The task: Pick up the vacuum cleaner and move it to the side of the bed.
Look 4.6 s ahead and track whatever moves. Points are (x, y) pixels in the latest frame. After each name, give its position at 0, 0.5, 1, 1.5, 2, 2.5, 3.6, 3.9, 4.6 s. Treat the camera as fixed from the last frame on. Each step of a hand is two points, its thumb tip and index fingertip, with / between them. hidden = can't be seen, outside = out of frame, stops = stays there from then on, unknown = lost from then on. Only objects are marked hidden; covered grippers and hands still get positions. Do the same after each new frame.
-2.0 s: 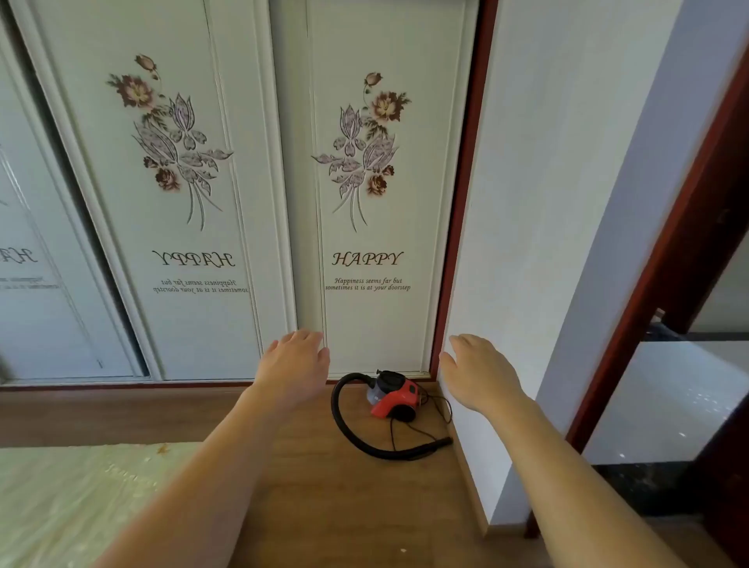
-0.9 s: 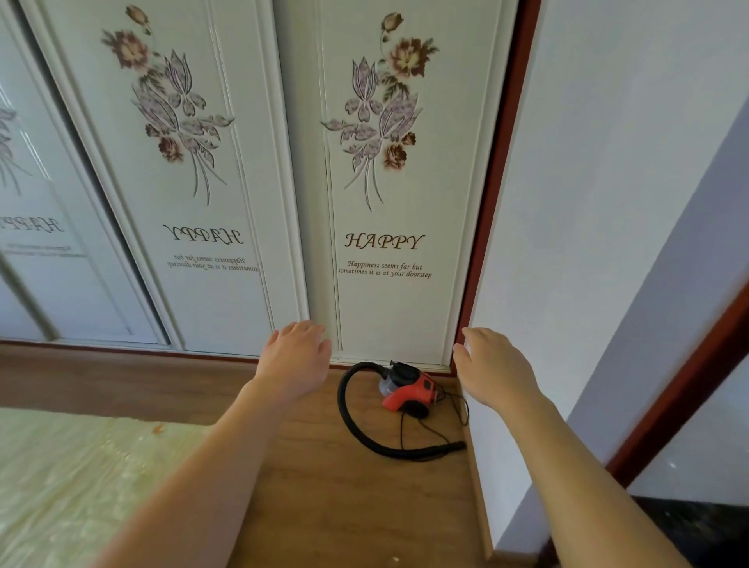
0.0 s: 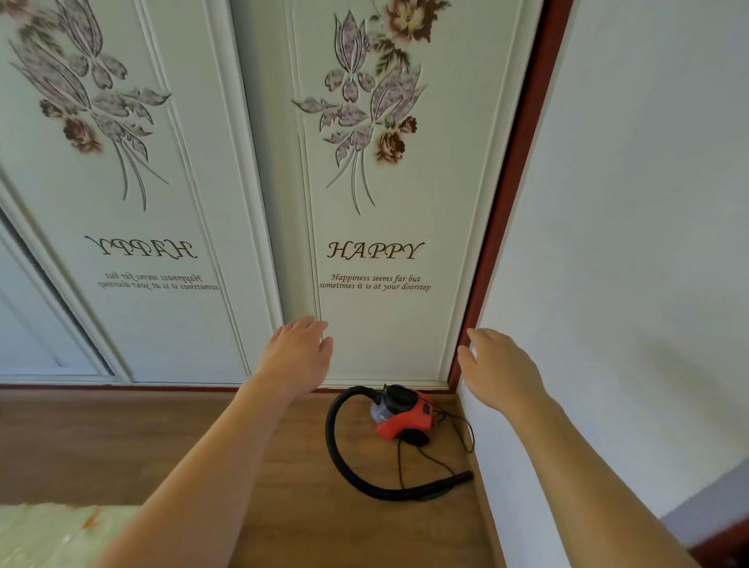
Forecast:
red and black vacuum cleaner: (404, 415) (404, 415) (404, 415) (404, 415) (404, 415) (404, 415) (403, 414) (403, 414) (394, 400)
black power plug with cord: hidden hidden hidden hidden hidden (383, 385) (383, 385) (384, 386) (378, 368)
left hand: (326, 335)/(324, 321) (342, 290)/(336, 286) (331, 277)/(326, 276) (338, 297)/(333, 299) (345, 345)/(338, 345) (350, 394)/(343, 391) (333, 431)/(321, 424) (334, 427)/(322, 422) (334, 399)/(321, 397)
right hand: (466, 345)/(468, 342) (453, 285)/(455, 284) (417, 274)/(421, 278) (412, 291)/(418, 295) (407, 337)/(413, 341) (396, 373)/(400, 375) (393, 386)/(395, 389) (392, 388)/(394, 392) (387, 373)/(389, 380)

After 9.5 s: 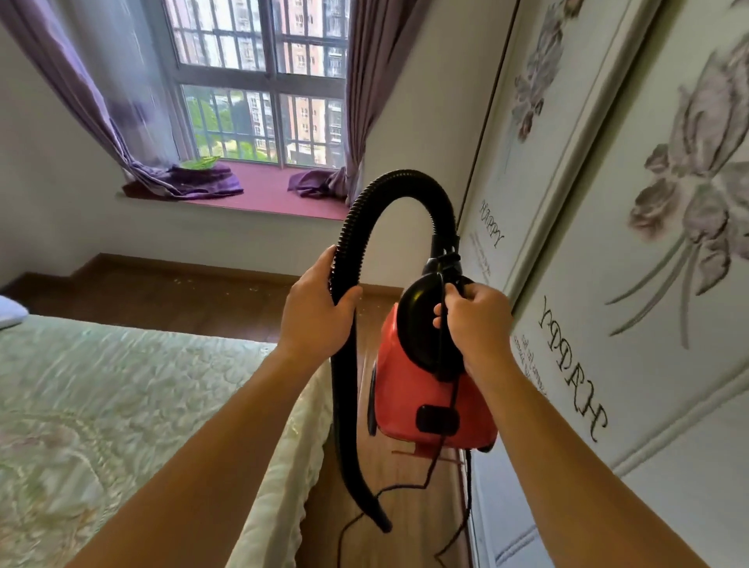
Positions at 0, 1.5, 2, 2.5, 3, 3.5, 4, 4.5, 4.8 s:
red and black vacuum cleaner: (432, 369) (396, 181) (356, 166) (308, 151) (258, 141) (190, 145) (126, 140) (61, 127) (20, 130)
black power plug with cord: (451, 262) (394, 138) (351, 131) (294, 117) (235, 110) (162, 115) (94, 111) (19, 99) outside
left hand: (357, 285)/(348, 243) (357, 151)/(344, 135) (322, 142)/(311, 128) (271, 130)/(257, 117) (217, 126)/(200, 114) (141, 132)/(119, 119) (72, 125)/(47, 111) (2, 116)/outside outside
right hand: (452, 286)/(439, 293) (397, 149)/(393, 152) (354, 140)/(352, 144) (298, 126)/(298, 130) (239, 117)/(242, 121) (170, 121)/(171, 126) (103, 116)/(105, 122) (32, 106)/(34, 110) outside

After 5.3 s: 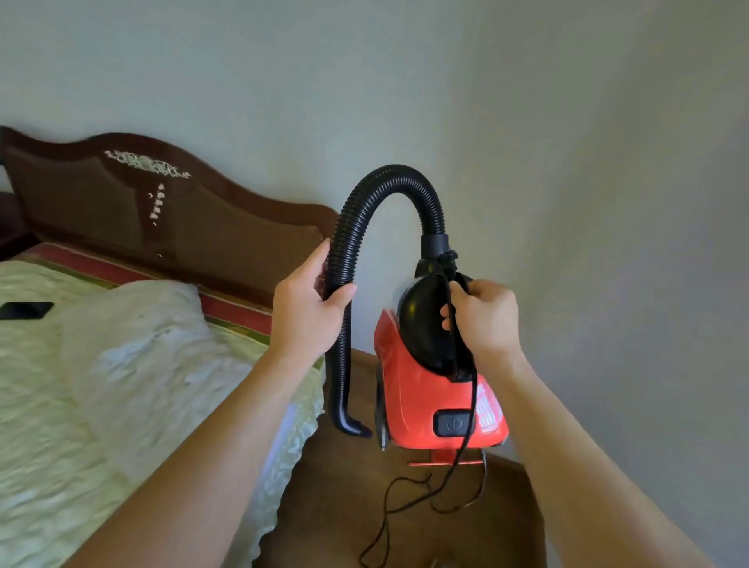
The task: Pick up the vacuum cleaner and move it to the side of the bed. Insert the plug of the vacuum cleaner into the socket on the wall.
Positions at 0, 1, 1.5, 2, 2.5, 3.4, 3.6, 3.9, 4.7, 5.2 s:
red and black vacuum cleaner: (438, 368) (352, 316) (331, 316) (346, 325) (357, 369) (351, 431) (351, 439) (349, 446) (330, 464) (330, 467)
black power plug with cord: (449, 263) (318, 236) (282, 249) (295, 287) (309, 355) (319, 447) (321, 457) (323, 468) (307, 484) (308, 479)
left hand: (352, 290)/(341, 240) (275, 281)/(237, 251) (252, 298)/(213, 275) (299, 347)/(267, 344) (323, 403)/(305, 410) (342, 484)/(337, 487) (342, 494)/(338, 498) (339, 507)/(336, 510) (320, 531)/(313, 540) (327, 528)/(316, 540)
right hand: (457, 288)/(448, 304) (333, 245)/(336, 262) (298, 256)/(309, 269) (309, 289)/(326, 294) (321, 351)/(335, 353) (326, 438)/(335, 432) (328, 448)/(337, 441) (328, 461)/(337, 450) (312, 475)/(319, 471) (316, 469)/(322, 467)

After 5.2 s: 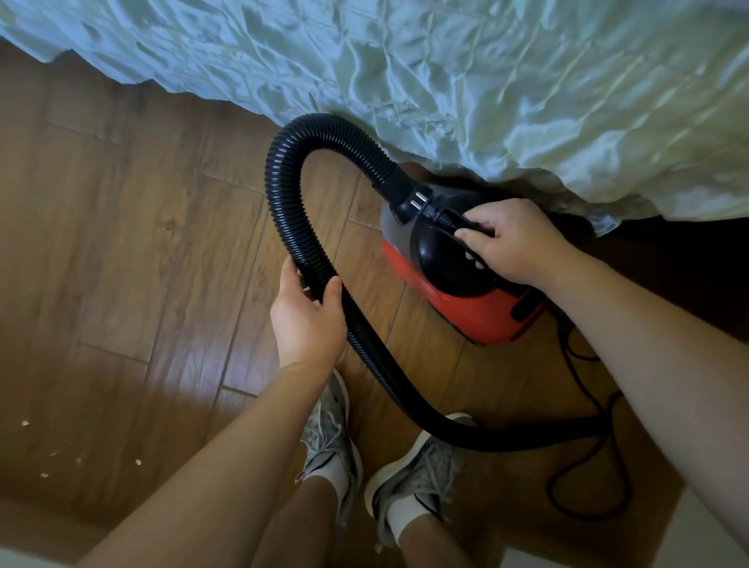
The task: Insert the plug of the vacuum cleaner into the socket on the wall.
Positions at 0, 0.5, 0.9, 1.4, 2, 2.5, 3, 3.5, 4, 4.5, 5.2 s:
black power plug with cord: (437, 212) (426, 221) (430, 219) (430, 218) (433, 219) (428, 217) (421, 213) (481, 194) (723, 208) outside outside
left hand: (331, 276)/(310, 252) (318, 311)/(293, 288) (323, 320)/(293, 293) (313, 330)/(281, 301) (308, 342)/(276, 307) (290, 338)/(219, 302) (290, 333)/(221, 279) (339, 313)/(272, 249) (533, 333)/(485, 237) outside/(726, 312) outside
right hand: (460, 230)/(465, 249) (447, 232)/(464, 251) (454, 229)/(455, 245) (452, 230)/(455, 241) (456, 245)/(457, 226) (442, 234)/(450, 206) (406, 216)/(431, 222) (467, 194)/(478, 192) (694, 203)/(709, 240) outside outside

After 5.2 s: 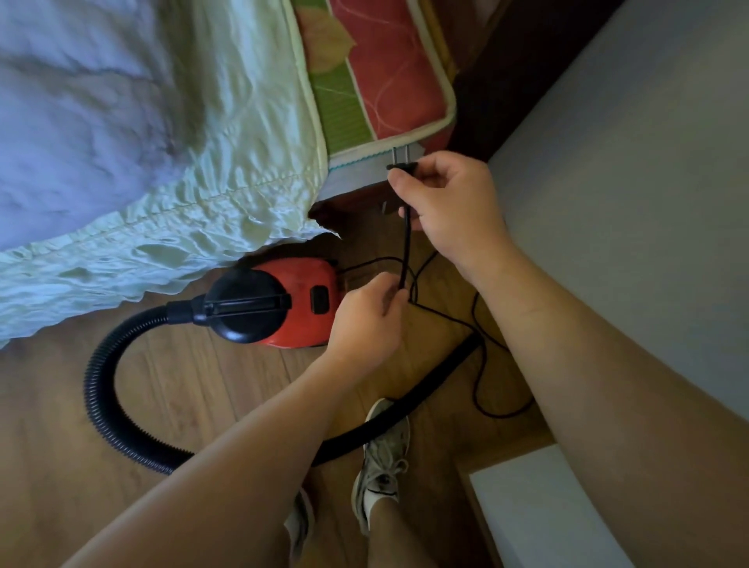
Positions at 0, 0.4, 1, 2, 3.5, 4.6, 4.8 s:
black power plug with cord: (403, 170) (432, 169) (577, 173) outside outside outside outside
left hand: (403, 287)/(404, 294) (399, 297)/(402, 296) (438, 322)/(439, 329) (687, 506)/(726, 541) outside outside outside
right hand: (392, 172)/(397, 186) (419, 173)/(421, 181) (540, 185)/(563, 172) outside outside outside outside

